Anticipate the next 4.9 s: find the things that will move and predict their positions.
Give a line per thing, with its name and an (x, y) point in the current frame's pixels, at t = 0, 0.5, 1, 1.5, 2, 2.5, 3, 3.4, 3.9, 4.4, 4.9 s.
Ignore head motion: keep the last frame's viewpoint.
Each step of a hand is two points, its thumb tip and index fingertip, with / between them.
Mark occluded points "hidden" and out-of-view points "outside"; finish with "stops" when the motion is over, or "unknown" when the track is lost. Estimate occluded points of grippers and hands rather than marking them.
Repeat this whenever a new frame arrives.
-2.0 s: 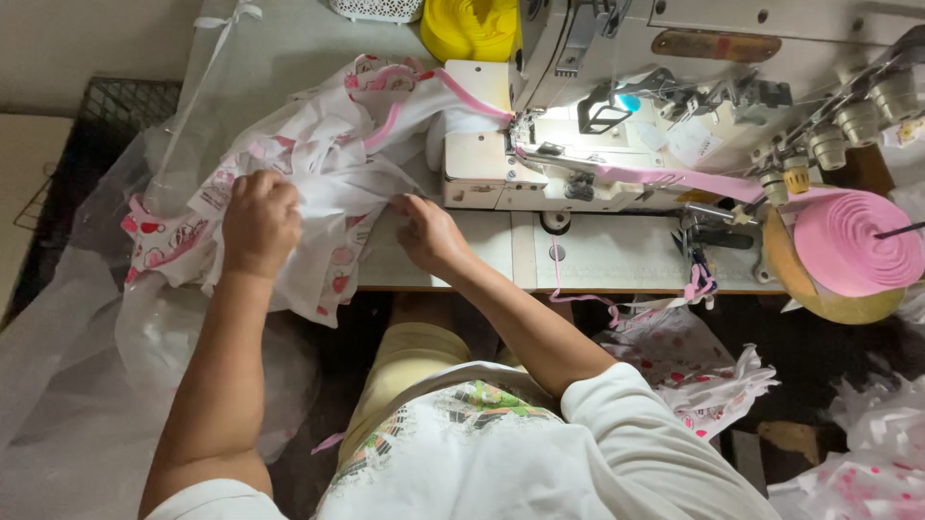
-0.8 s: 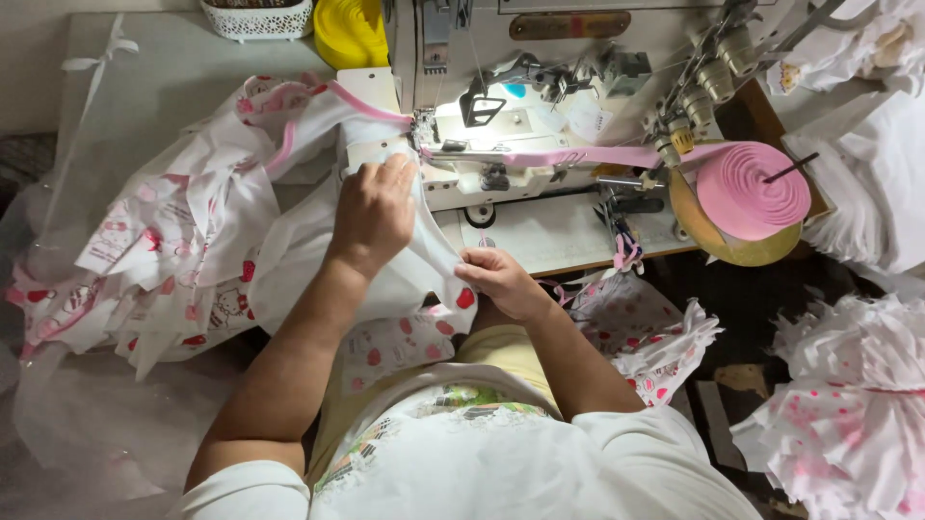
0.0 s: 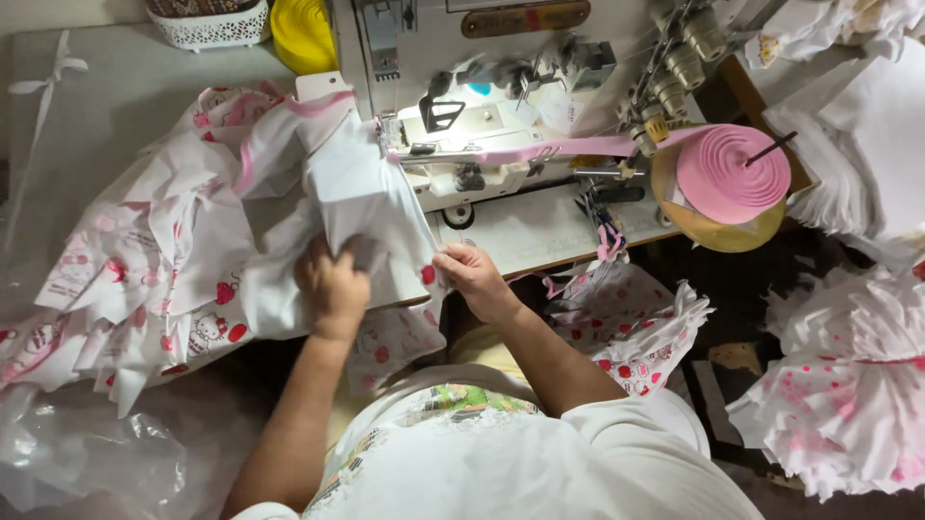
white garment with red and pink print: (361, 231) (373, 197) (382, 214) (386, 228) (357, 209) (320, 155) (304, 117) (301, 122) (317, 217) (369, 293) (276, 253)
left hand: (356, 270)/(358, 244) (337, 149)/(312, 113) (379, 307)/(390, 314) (372, 303)/(391, 297) (335, 192)/(326, 192) (383, 182)/(372, 173) (344, 125)/(349, 118) (295, 156)/(306, 146) (313, 141)/(313, 148) (330, 287)/(332, 288) (315, 290)/(324, 306)
right hand: (433, 257)/(433, 266) (410, 233)/(413, 247) (446, 293)/(443, 284) (414, 212)/(410, 219) (419, 235)/(417, 246) (414, 225)/(412, 201) (401, 192)/(391, 177) (407, 221)/(397, 200) (315, 290)/(322, 297) (336, 251)/(328, 247) (347, 310)/(353, 281)

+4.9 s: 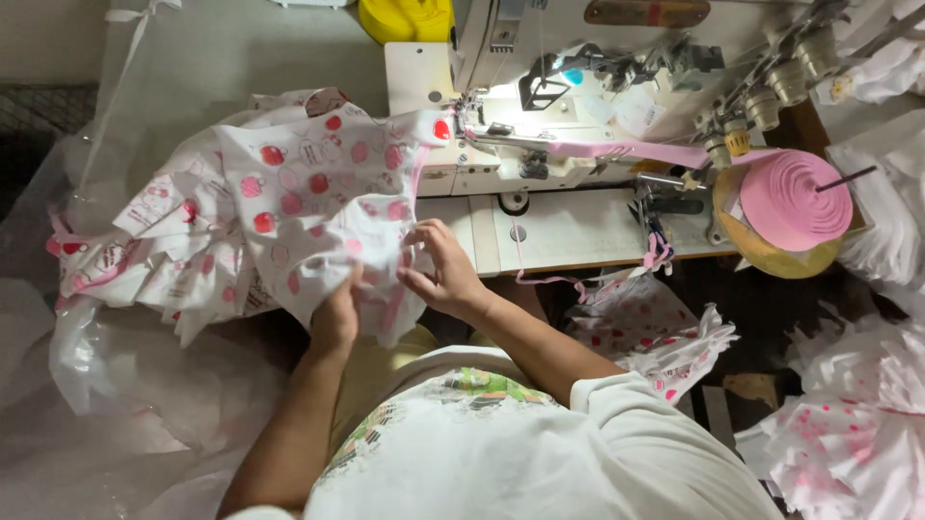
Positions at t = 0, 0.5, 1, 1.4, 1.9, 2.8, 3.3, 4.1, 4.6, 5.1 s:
white garment with red and pink print: (332, 209) (395, 222) (403, 218) (425, 194) (422, 185) (403, 160) (395, 107) (370, 78) (382, 65) (382, 65)
white garment with red and pink print: hidden hidden hidden hidden hidden hidden hidden (225, 152) (154, 154) (114, 157)
left hand: (359, 253)/(364, 270) (444, 176)/(458, 151) (459, 165)/(450, 124) (422, 198)/(431, 207) (423, 153)/(424, 121) (400, 254)/(409, 249) (397, 96)/(396, 89) (140, 79)/(146, 66) outside outside
right hand: (398, 272)/(406, 245) (465, 193)/(460, 160) (493, 216)/(489, 219) (500, 213)/(503, 217) (478, 234)/(480, 240) (477, 226)/(476, 198) (466, 165)/(458, 155) (345, 96)/(346, 75) (273, 47)/(274, 38) (332, 149)/(325, 170)

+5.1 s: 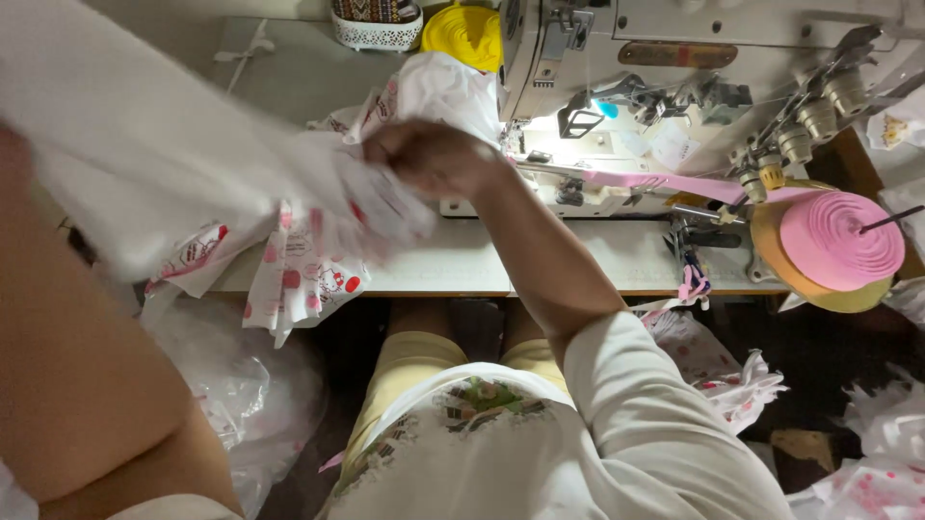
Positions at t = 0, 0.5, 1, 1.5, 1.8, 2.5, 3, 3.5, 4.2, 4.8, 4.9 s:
white garment with red and pink print: (217, 159) (458, 232) (428, 244) (451, 229) (465, 206) (484, 198) (487, 232) (464, 206) (433, 128) (451, 91) (441, 99)
left hand: (113, 31)/(92, 29) (473, 138)/(471, 128) (503, 205)/(505, 167) (491, 189)/(490, 173) (443, 244)/(444, 221) (471, 268)/(483, 261) (452, 287)/(462, 287) (441, 192)/(450, 197) (483, 159)/(488, 138) (438, 107)/(444, 93) (435, 123)/(436, 111)
right hand: (392, 161)/(383, 180) (512, 262)/(505, 254) (516, 261)/(511, 260) (519, 257)/(513, 260) (520, 260)/(514, 264) (501, 230)/(501, 228) (554, 220)/(546, 216) (515, 233)/(508, 241) (509, 204)/(511, 183) (498, 207)/(497, 173) (501, 207)/(501, 179)

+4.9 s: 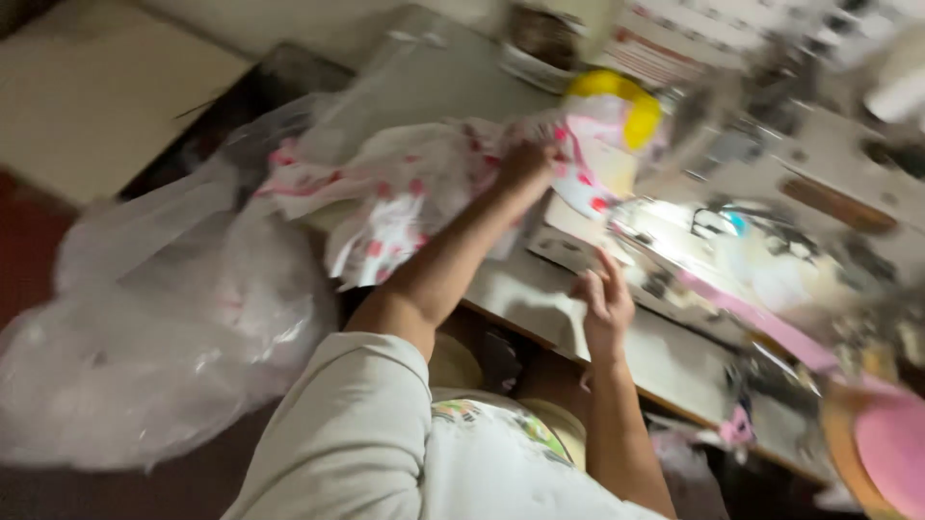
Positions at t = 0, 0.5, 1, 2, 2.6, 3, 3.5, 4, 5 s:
white garment with red and pink print: (575, 156) (557, 292) (518, 254) (554, 278) (568, 269) (576, 253) (589, 234) (590, 205) (559, 158)
white garment with red and pink print: (383, 224) (383, 224) (383, 224) (383, 224) (383, 224) (383, 224) (383, 224) (383, 224) (413, 215)
left hand: (560, 173)/(565, 163) (576, 263)/(561, 248) (482, 295)/(496, 288) (579, 263)/(597, 242) (577, 267)/(586, 263) (577, 269)/(591, 237) (583, 226)/(601, 195) (525, 283)/(543, 275) (396, 195)/(387, 186)
right hand: (591, 273)/(602, 248) (602, 346)/(606, 315) (594, 263)/(569, 240) (595, 327)/(594, 332) (618, 322)/(614, 326) (591, 329)/(586, 329) (584, 318)/(589, 303) (598, 296)/(609, 275) (534, 174)/(556, 140)

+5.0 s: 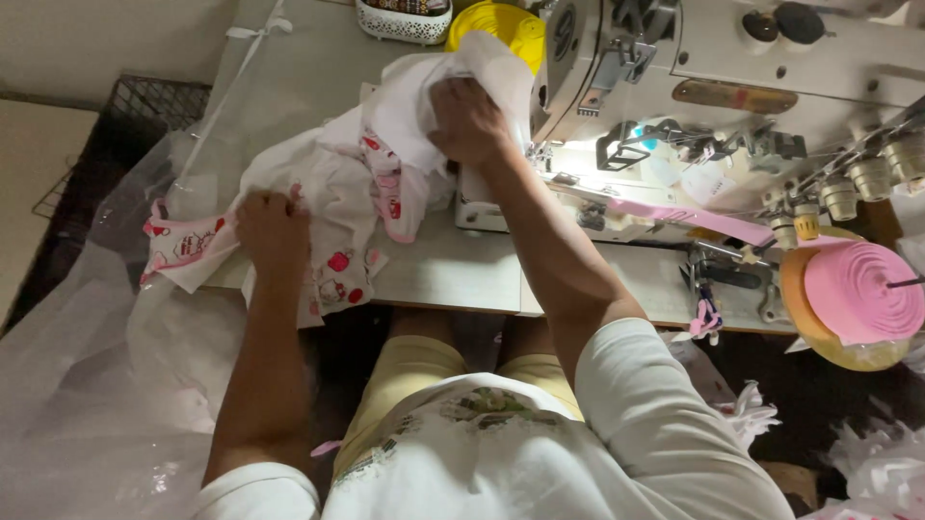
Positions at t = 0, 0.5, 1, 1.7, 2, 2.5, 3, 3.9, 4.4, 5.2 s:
white garment with red and pink print: (321, 224) (304, 232) (413, 331) (450, 226) (431, 224) (434, 242) (451, 236) (482, 218) (506, 194) (507, 227)
left hand: (293, 211)/(280, 205) (337, 230)/(333, 218) (341, 360)/(361, 337) (484, 139)/(482, 135) (506, 186)/(504, 183) (520, 212)/(529, 187) (508, 209)/(520, 192) (448, 224)/(443, 187) (485, 195)/(485, 187) (497, 295)/(510, 266)
right hand: (427, 137)/(436, 92) (432, 229)/(422, 220) (446, 210)/(438, 200) (516, 254)/(511, 260) (503, 293)/(499, 283) (528, 290)/(525, 296) (543, 244)/(533, 247) (530, 303)/(532, 310) (520, 239)/(519, 244) (560, 227)/(556, 229)

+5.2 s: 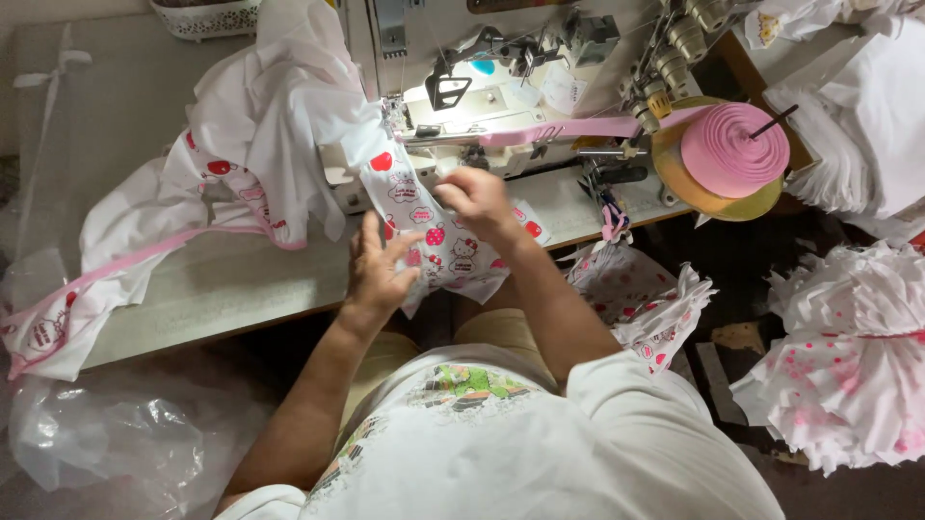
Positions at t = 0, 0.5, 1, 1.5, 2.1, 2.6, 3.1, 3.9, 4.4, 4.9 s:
white garment with red and pink print: (397, 202) (377, 215) (338, 153) (319, 129) (317, 91) (380, 251) (294, 239) (324, 224) (326, 217) (342, 220)
left hand: (414, 272)/(417, 240) (360, 239)/(370, 216) (364, 136)/(365, 128) (369, 140)/(369, 112) (305, 79)/(315, 67) (380, 223)/(377, 185) (389, 285)/(395, 294) (396, 182)/(394, 167) (407, 169)/(392, 130) (401, 210)/(388, 170)
right hand: (449, 186)/(447, 189) (424, 220)/(421, 231) (422, 199)/(420, 204) (405, 179)/(396, 165) (416, 200)/(404, 163) (416, 277)/(413, 276) (324, 230)/(304, 201) (420, 244)/(416, 247) (463, 212)/(463, 214) (451, 242)/(450, 245)

